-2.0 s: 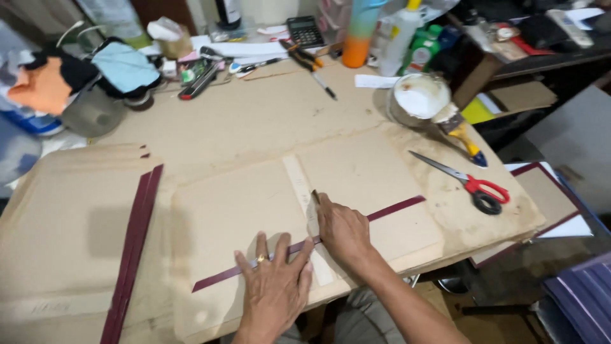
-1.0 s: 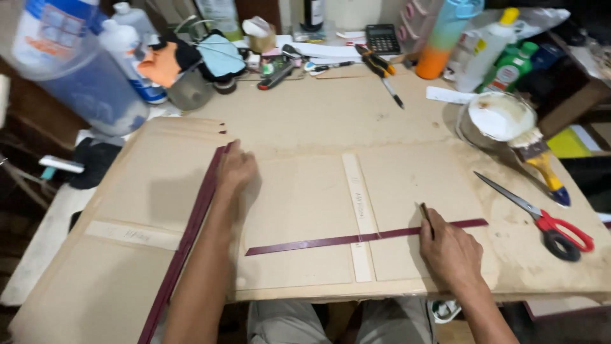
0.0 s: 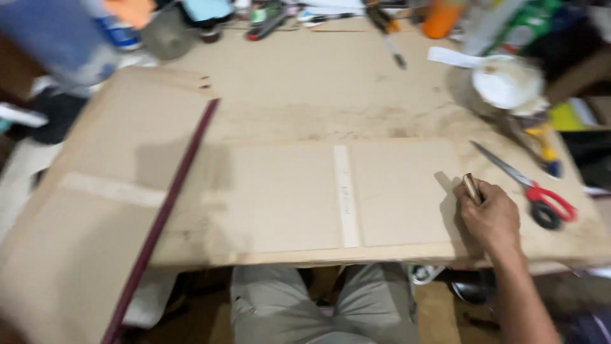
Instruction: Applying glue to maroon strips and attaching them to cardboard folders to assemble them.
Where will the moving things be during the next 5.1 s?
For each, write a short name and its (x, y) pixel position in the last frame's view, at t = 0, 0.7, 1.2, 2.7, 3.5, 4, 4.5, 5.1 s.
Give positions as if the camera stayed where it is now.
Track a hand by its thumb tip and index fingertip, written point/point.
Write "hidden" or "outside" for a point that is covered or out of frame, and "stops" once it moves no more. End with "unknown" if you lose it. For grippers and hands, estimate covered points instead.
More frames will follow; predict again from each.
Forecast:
cardboard folder with maroon edge: (113, 191) (125, 188) stops
cardboard folder with maroon backing: (346, 197) (379, 202) (366, 206) (327, 202) (345, 196) (365, 200) (384, 201) (397, 201)
cardboard folder with maroon backing: hidden hidden hidden (350, 246) (350, 246) (381, 245) (380, 247) (397, 252)
flat brown creasing stick: (472, 189) (507, 204) (502, 208) hidden (500, 198) stops
left hand: (34, 293)/(22, 285) (228, 218)/(208, 202) (214, 221)/(204, 206) (217, 208)/(206, 192) (321, 257)/(320, 240) (374, 264)/(371, 258) (376, 264)/(373, 255) (400, 271)/(392, 257)
right hand: (463, 194)/(462, 189) (479, 210)/(479, 207) (485, 209)/(481, 208) (459, 194)/(472, 207) (471, 201)/(480, 203) stops

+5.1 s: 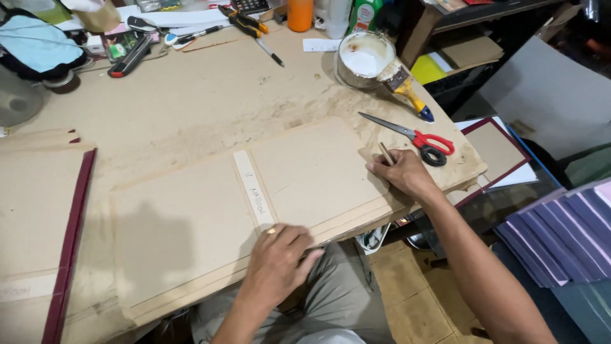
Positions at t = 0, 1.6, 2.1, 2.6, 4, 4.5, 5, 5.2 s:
cardboard folder with maroon backing: (320, 234) (268, 251) (286, 230) (279, 236) (286, 231) (282, 232) (280, 241) (284, 243)
flat brown creasing stick: (388, 155) (396, 153) hidden hidden hidden (393, 152) (388, 160) (399, 158)
left hand: (323, 252)/(314, 241) (337, 224)/(343, 214) (116, 272)/(104, 259) (127, 269)/(117, 260) (155, 258)/(127, 262) (138, 258)/(129, 250) (136, 264)/(115, 243) (164, 240)/(146, 216)
right hand: (369, 165)/(377, 166) (380, 165)/(382, 167) (383, 158)/(386, 166) unknown

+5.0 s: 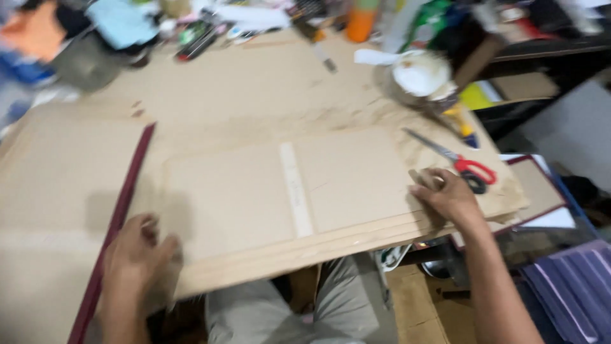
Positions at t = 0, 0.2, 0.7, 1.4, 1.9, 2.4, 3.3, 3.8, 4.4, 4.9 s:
flat brown creasing stick: (426, 181) (438, 185) stops
yellow and blue glue brush: (456, 117) (456, 117) (466, 81) (451, 52) (455, 81) (500, 157) (353, 246) (446, 231) (387, 237) (403, 238)
left hand: (170, 239)/(153, 216) (198, 222)/(185, 196) (294, 225)/(273, 209) (303, 224)/(269, 211) (304, 215)/(274, 208) (304, 214)/(276, 207) (303, 219)/(276, 206) (285, 230)/(275, 205) (265, 229)/(250, 194) (243, 233)/(224, 201)
right hand: (415, 187)/(429, 176) (438, 149)/(450, 138) (457, 70)/(460, 73) (433, 57)/(439, 68) (443, 77)/(447, 82) (476, 155)/(477, 156) (350, 251)/(352, 242) (428, 232)/(438, 227) (371, 247)/(370, 225) (378, 240)/(394, 264)

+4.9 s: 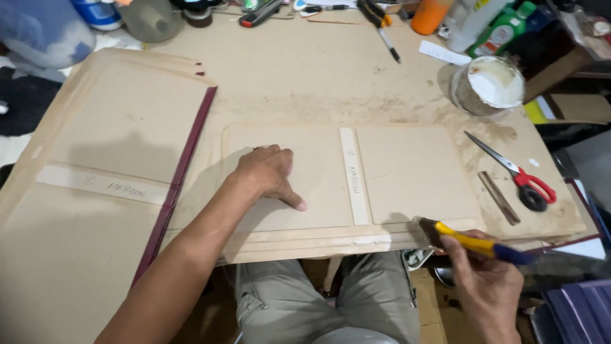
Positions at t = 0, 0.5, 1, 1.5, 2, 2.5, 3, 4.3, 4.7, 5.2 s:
yellow and blue glue brush: (468, 243) (241, 264) (311, 269) (324, 281) (386, 249) (266, 253) (260, 284) (467, 259) (505, 259) (584, 217)
left hand: (304, 212)/(285, 176) (305, 214)/(283, 180) (305, 214)/(287, 176) (305, 213)/(287, 176) (299, 207)/(285, 179) (299, 208)/(287, 177) (299, 209)/(286, 179) (288, 204)/(278, 176) (290, 203)/(280, 182) (289, 198)/(283, 178)
right hand: (443, 241)/(455, 267) (240, 269)/(245, 256) (311, 273)/(318, 261) (317, 275)/(326, 258) (373, 250)/(379, 241) (254, 259)/(260, 241) (256, 300)/(248, 279) (504, 271)/(465, 253) (497, 256)/(496, 248) (542, 205)/(530, 216)

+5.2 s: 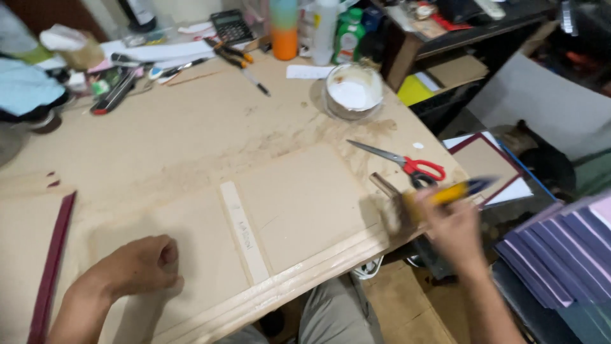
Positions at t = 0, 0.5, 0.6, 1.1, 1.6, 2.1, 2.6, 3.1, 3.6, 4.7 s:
cardboard folder with maroon backing: (244, 232) (244, 232) (244, 232) (247, 232) (231, 221) (269, 289) (222, 215) stops
flat brown creasing stick: (387, 188) (387, 188) (387, 188) (387, 188) (387, 188) (387, 188) (387, 183) (368, 215) (351, 178) (286, 241)
yellow and blue glue brush: (444, 196) (387, 111) (393, 120) stops
left hand: (178, 283)/(163, 266) (200, 237)/(192, 191) (197, 222)/(195, 189) (192, 191)/(190, 193) (170, 174)/(170, 160) outside (296, 263)/(277, 208) (306, 225)/(292, 200) (299, 221)/(294, 196) (265, 242)/(252, 208)
right hand: (415, 193)/(413, 206) (386, 112)/(380, 118) (363, 125)/(363, 123) (260, 157)/(257, 153) (267, 173)/(263, 149) (386, 214)/(385, 212) (386, 191)/(394, 183) (378, 231)/(366, 206) (351, 193)/(347, 183) (303, 242)/(286, 225)

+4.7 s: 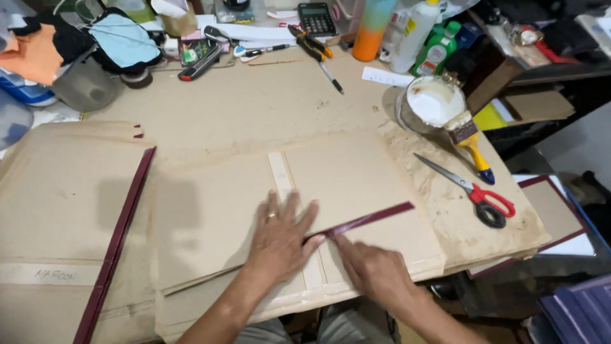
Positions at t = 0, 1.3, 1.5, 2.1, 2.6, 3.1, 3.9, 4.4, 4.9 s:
flat brown creasing stick: (335, 239) (299, 229) (268, 268) (234, 274) (274, 234) (275, 236) (294, 235) (310, 221) (312, 196)
left hand: (323, 235)/(314, 199) (262, 254)/(254, 214) (253, 246)/(254, 216) (215, 239)/(228, 203) (182, 291)/(183, 253) (173, 294)/(171, 253) (176, 285)/(175, 251) stops
right hand: (355, 244)/(341, 224) (310, 250)/(298, 227) (302, 272)/(278, 251) (255, 280)/(237, 260) (277, 252)/(266, 230) (275, 256)/(265, 233) (293, 259)/(288, 234) (314, 239)/(306, 221) (320, 209)/(315, 193)

